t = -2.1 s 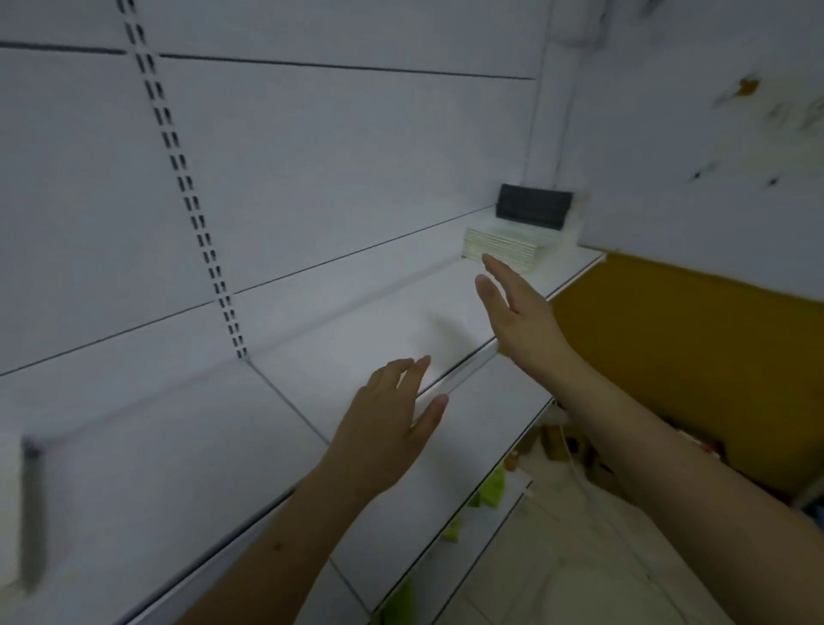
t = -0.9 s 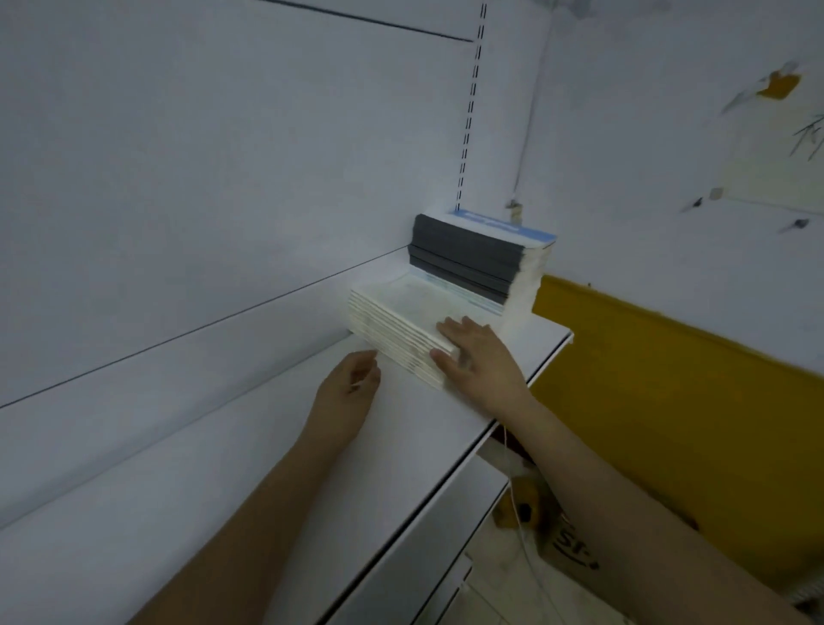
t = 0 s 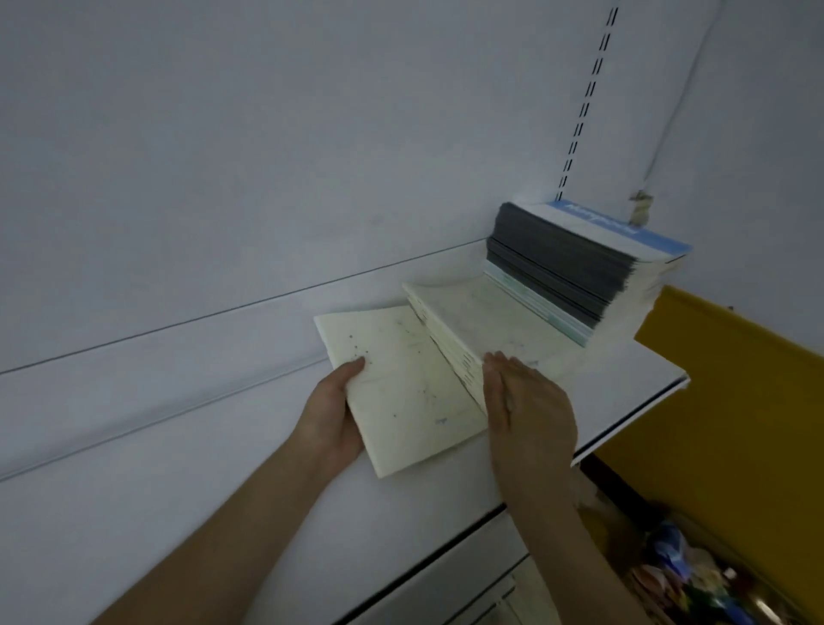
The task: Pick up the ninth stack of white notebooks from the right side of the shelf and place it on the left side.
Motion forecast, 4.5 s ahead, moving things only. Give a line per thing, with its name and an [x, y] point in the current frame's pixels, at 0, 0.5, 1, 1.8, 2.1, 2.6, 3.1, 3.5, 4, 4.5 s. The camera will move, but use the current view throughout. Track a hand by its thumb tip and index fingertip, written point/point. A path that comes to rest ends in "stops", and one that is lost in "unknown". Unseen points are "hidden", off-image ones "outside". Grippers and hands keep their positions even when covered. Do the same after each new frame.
white notebook stack with blue constellation print: [399, 387] [396, 378] [401, 389] [404, 356] [384, 342] [76, 539] hidden hidden hidden hidden
left hand: [371, 363]/[393, 357] [378, 370]/[396, 363] [379, 372]/[391, 360] [373, 322]/[370, 311] [397, 478]/[318, 353] outside unknown
right hand: [494, 368]/[489, 360] [402, 425]/[397, 399] [483, 372]/[479, 352] [440, 299]/[432, 290] [418, 281]/[403, 278] [145, 434]/[137, 403] unknown

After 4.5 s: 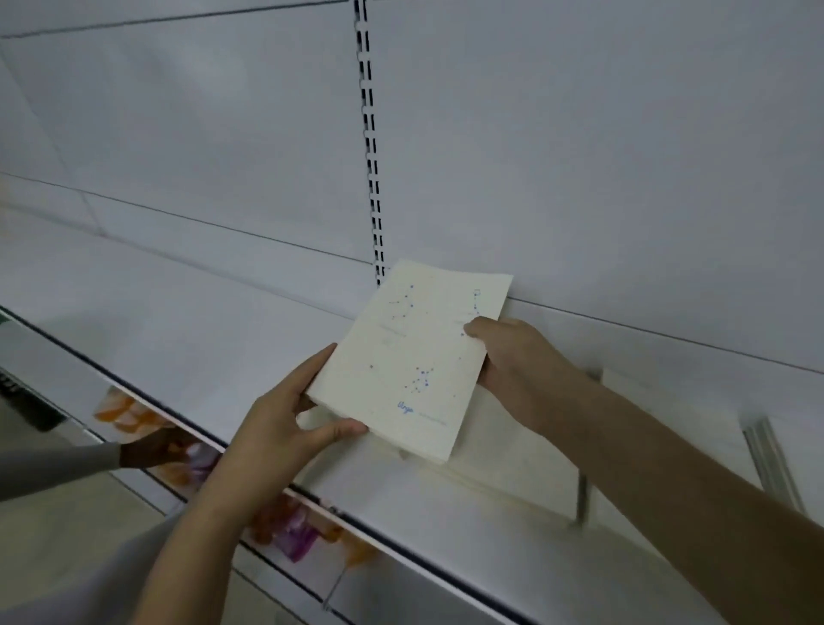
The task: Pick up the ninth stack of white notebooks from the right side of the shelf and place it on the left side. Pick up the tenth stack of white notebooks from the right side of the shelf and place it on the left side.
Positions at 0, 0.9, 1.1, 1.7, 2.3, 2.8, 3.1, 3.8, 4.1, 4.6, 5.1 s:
white notebook stack with blue constellation print: [412, 354] [375, 367] [372, 368] [483, 381] stops
left hand: [367, 429]/[348, 345] [347, 430]/[332, 363] [348, 428]/[337, 349] outside unknown
right hand: [465, 331]/[454, 327] [386, 336]/[426, 338] [392, 332]/[412, 341] outside unknown

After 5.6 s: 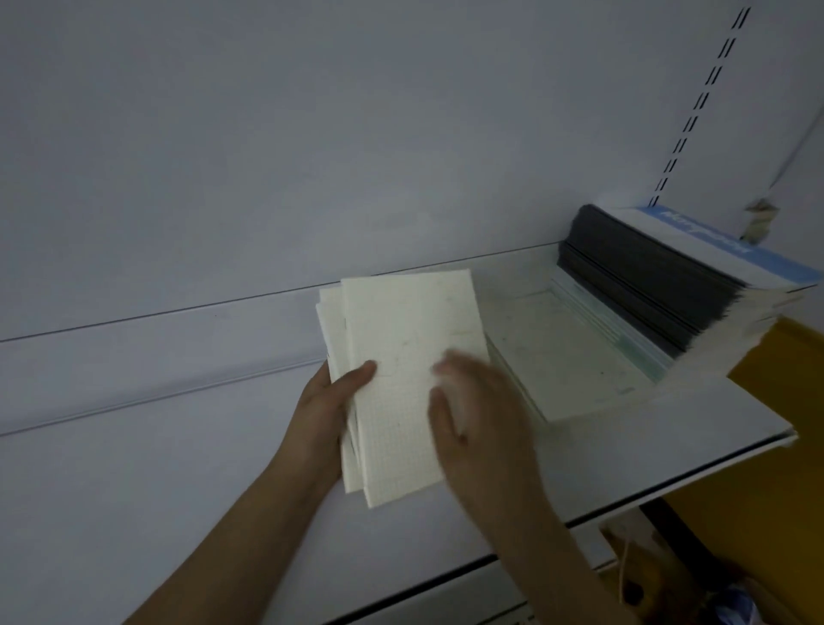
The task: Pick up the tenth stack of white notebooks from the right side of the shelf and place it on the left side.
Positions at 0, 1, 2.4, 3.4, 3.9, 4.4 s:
white notebook stack with faint speckled print: [406, 380] [192, 412] hidden outside hidden hidden
left hand: [376, 368]/[380, 352] [135, 572]/[25, 457] unknown
right hand: [437, 385]/[435, 358] [217, 363]/[225, 342] outside outside outside unknown

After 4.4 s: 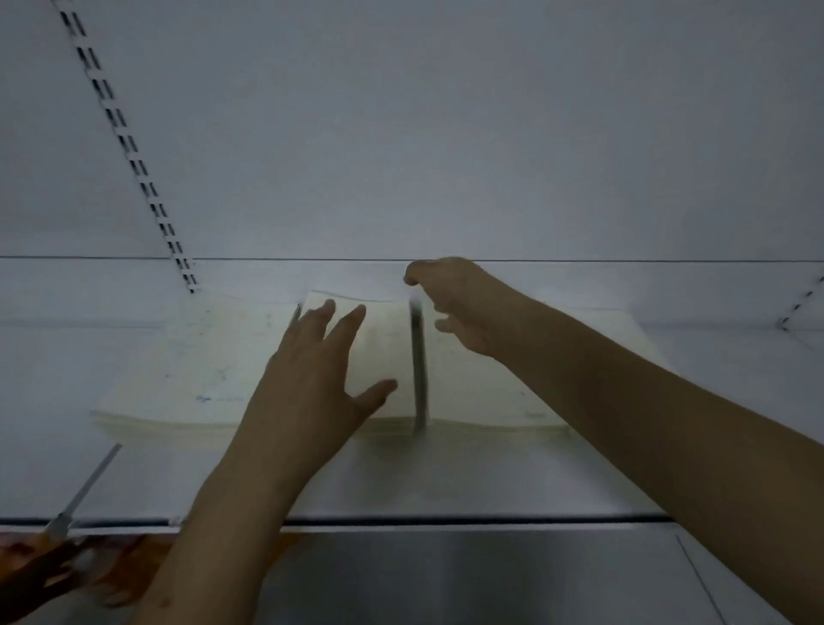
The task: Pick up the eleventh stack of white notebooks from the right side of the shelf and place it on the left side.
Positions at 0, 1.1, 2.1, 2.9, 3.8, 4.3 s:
left hand: [399, 383]/[363, 298] outside outside outside outside outside
right hand: [409, 279]/[415, 279] outside outside outside outside outside

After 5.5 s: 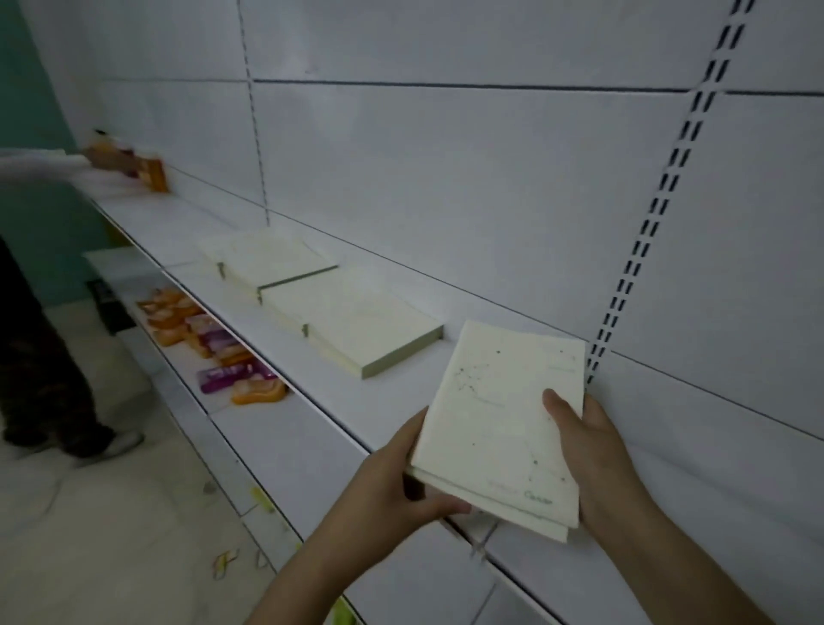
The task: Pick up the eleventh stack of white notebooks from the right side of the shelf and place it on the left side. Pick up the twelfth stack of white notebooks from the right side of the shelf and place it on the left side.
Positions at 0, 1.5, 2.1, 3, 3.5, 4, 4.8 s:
white notebook stack with green constellation print: [502, 423] [317, 294] [315, 293] hidden hidden hidden hidden
left hand: [473, 497]/[458, 398] [281, 304]/[295, 261] [272, 291]/[289, 253] outside outside outside outside
right hand: [549, 386]/[544, 381] [310, 261]/[335, 277] [313, 253]/[343, 265] unknown

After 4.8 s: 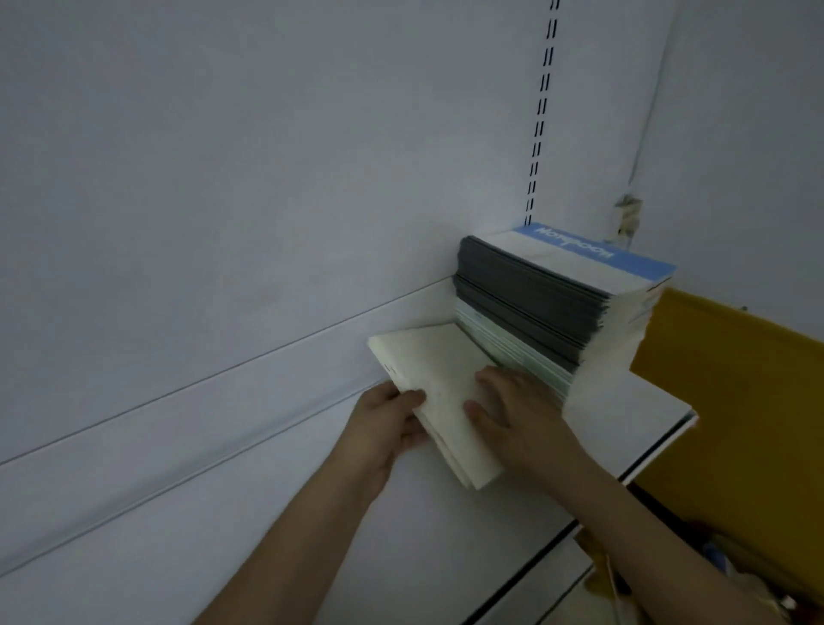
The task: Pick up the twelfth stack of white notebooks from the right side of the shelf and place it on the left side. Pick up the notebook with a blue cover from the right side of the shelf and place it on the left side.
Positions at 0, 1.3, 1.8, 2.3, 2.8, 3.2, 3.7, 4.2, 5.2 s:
white notebook stack with dark constellation print: [440, 393] outside hidden hidden hidden hidden hidden hidden hidden
left hand: [423, 396]/[430, 385] outside unknown
right hand: [466, 394]/[477, 370] [74, 518]/[83, 513] unknown

